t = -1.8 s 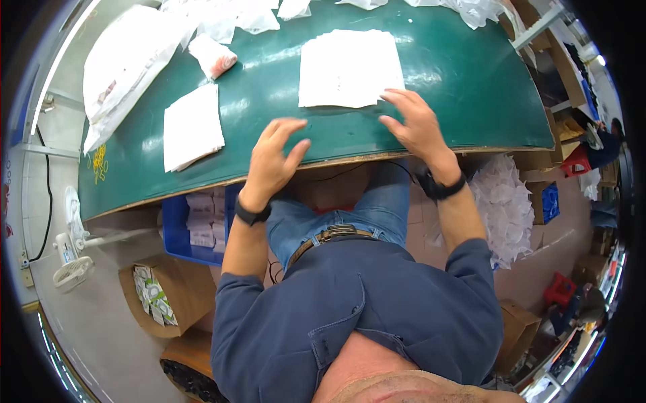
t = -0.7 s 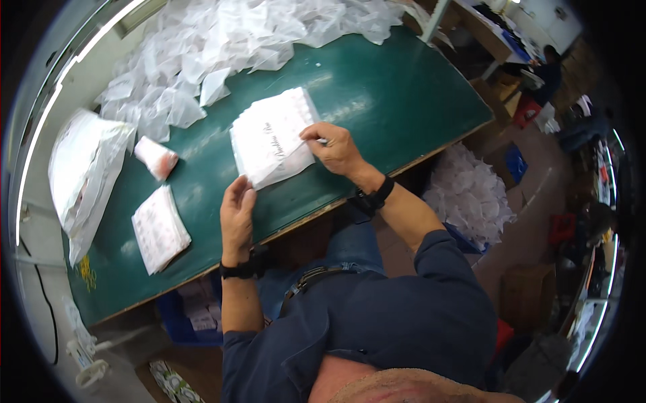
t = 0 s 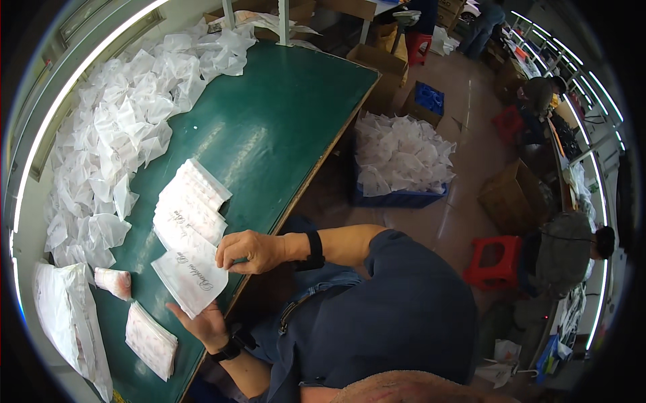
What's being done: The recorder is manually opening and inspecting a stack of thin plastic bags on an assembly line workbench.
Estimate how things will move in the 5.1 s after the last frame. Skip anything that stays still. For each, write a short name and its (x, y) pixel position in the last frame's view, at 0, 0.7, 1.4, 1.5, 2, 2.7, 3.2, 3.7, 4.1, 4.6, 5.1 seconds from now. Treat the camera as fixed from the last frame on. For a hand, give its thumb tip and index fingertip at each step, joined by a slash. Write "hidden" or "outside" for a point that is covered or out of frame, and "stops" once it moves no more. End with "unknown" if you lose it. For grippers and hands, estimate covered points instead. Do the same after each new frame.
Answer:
translucent plastic bag with script lettering: (190, 276) (216, 275) (223, 282) (222, 283) (221, 279) (223, 312) (224, 312) (228, 324) (230, 330) (217, 304) (215, 302)
left hand: (172, 300)/(177, 279) (204, 293)/(202, 285) (212, 285)/(213, 279) (213, 286)/(213, 280) (191, 296)/(180, 296) (214, 297)/(210, 295) (193, 309)/(196, 308) (207, 308)/(214, 305) (203, 317)/(206, 315) (202, 305)/(212, 307) (194, 308)/(205, 305)
right hand: (233, 269)/(234, 269) (217, 259)/(221, 258) (221, 272)/(220, 271) (219, 269)/(216, 270) (216, 271)/(212, 264) (217, 304)/(229, 298) (213, 292)/(227, 289) (221, 310)/(229, 301) (216, 313)/(229, 304) (198, 270)/(210, 273) (201, 273)/(213, 275)

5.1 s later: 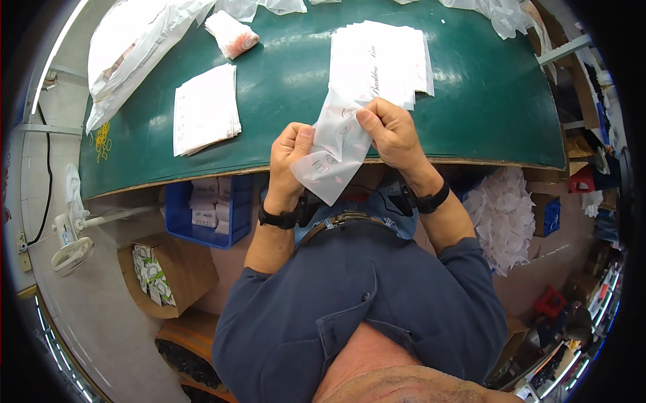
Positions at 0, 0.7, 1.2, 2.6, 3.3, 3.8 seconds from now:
translucent plastic bag with script lettering: (334, 146) (331, 134) (327, 160) (328, 147) hidden hidden
left hand: (306, 129)/(316, 137) (321, 142)/(316, 137) (311, 140)/(306, 146) (259, 126)/(271, 124) (312, 127)/(308, 128) (312, 127)/(307, 128)
right hand: (359, 113)/(362, 126) (356, 121)/(366, 120) (347, 142)/(361, 145) (360, 122)/(366, 123) (378, 108)/(374, 86) (370, 106)/(368, 89)

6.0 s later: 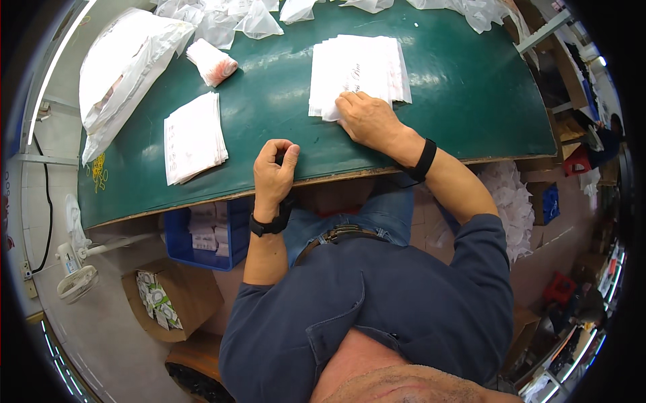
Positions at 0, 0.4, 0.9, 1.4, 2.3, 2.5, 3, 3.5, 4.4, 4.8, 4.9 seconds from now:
translucent plastic bag with script lettering: (353, 84) (347, 86) (326, 150) (332, 172) (333, 167) (328, 179) (324, 194) (337, 182) (326, 163) (321, 181) (318, 187)
left hand: (296, 147)/(292, 149) (294, 140)/(295, 142) (300, 149)/(306, 145) (310, 152)/(311, 150) (322, 154)/(319, 153) (310, 156)/(310, 158) (313, 152)/(314, 141) (313, 151)/(305, 157) (308, 162)/(315, 162) (312, 165)/(311, 169) (321, 170)/(316, 173)
right hand: (343, 113)/(347, 111) (373, 100)/(370, 91) (356, 131)/(354, 123) (341, 148)/(337, 148) (325, 154)/(345, 152) (334, 153)/(343, 153) (317, 157)/(321, 160) (340, 155)/(336, 146) (317, 169)/(340, 163) (319, 174)/(329, 170) (315, 174)/(322, 176)

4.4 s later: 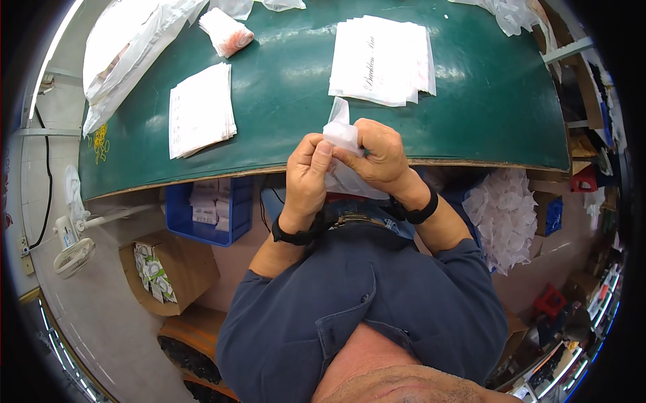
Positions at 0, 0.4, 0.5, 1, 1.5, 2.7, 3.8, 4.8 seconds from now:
translucent plastic bag with script lettering: (343, 149) (336, 168) (333, 174) (300, 174) (335, 184) (343, 181) (303, 145) (331, 147)
left hand: (323, 145)/(330, 146) (327, 149)/(325, 153) (337, 155)/(330, 158) (270, 143)/(271, 149) (312, 165)/(316, 161) (327, 155)/(330, 154) (283, 132)/(297, 138) (332, 158)/(328, 153)
right hand: (332, 154)/(357, 149) (335, 159)/(344, 156) (330, 159)/(336, 162) (339, 164)/(352, 171) (336, 158)/(338, 164) (337, 154)/(348, 155) (343, 140)/(343, 136) (341, 143)/(347, 152)

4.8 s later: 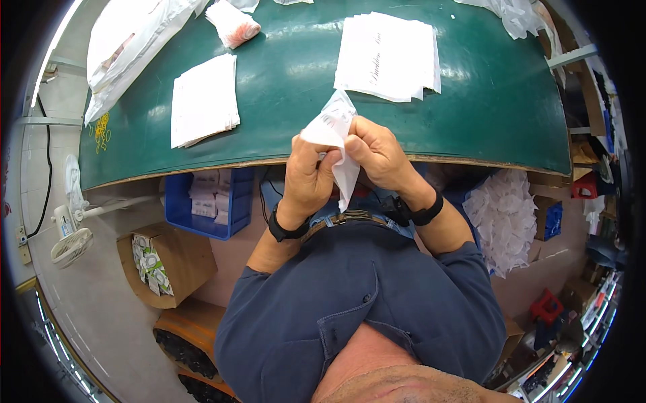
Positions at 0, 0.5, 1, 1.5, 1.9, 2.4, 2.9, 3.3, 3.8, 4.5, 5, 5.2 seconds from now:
translucent plastic bag with script lettering: (335, 139) (323, 131) (325, 122) outside hidden hidden hidden hidden hidden hidden hidden hidden
translucent plastic bag with script lettering: (378, 59) (378, 59) (378, 59) (378, 59) (378, 59) (380, 54) (380, 55) (382, 60) (339, 112) (339, 137) (339, 147) (339, 148)
left hand: (336, 150)/(332, 146) (282, 138)/(285, 140) (281, 135)/(282, 137) (275, 117)/(281, 122) (278, 118)/(278, 123) (286, 118)/(281, 123) unknown
right hand: (346, 135)/(351, 145) (372, 121)/(370, 137) (368, 120)/(372, 134) outside (356, 68)/(355, 38) (388, 81)/(387, 81) (391, 82)/(388, 82) (414, 60)/(412, 57) (363, 155)/(364, 151) (361, 126)/(358, 118) (350, 136)/(345, 134) (349, 137)/(344, 135)

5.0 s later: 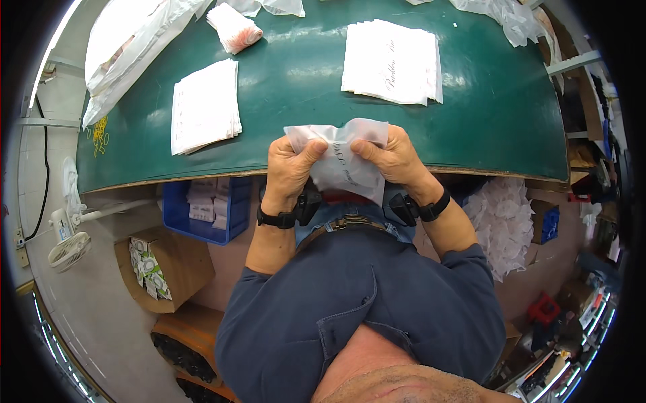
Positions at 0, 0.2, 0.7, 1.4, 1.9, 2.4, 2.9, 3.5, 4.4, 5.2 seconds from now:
translucent plastic bag with script lettering: (342, 158) (342, 158) (342, 140) (336, 166) (339, 176) (347, 186) (343, 195) (333, 192) (316, 177) (334, 181)
left hand: (322, 143)/(325, 140) (323, 142)/(327, 140) (337, 141)/(325, 135) (304, 140)/(308, 143) (325, 150)/(323, 155) (330, 159)/(334, 160) (325, 157)/(333, 158) (312, 157)/(317, 158) (290, 141)/(301, 145) (303, 155)/(321, 150)
right hand: (354, 147)/(348, 145) (352, 148)/(347, 145) (342, 140)/(352, 139) (342, 148)/(346, 160) (351, 154)/(361, 163) (348, 155)/(351, 163) (339, 172)/(349, 168) (343, 166)/(356, 166) (345, 150)/(357, 157) (337, 175)/(348, 169)

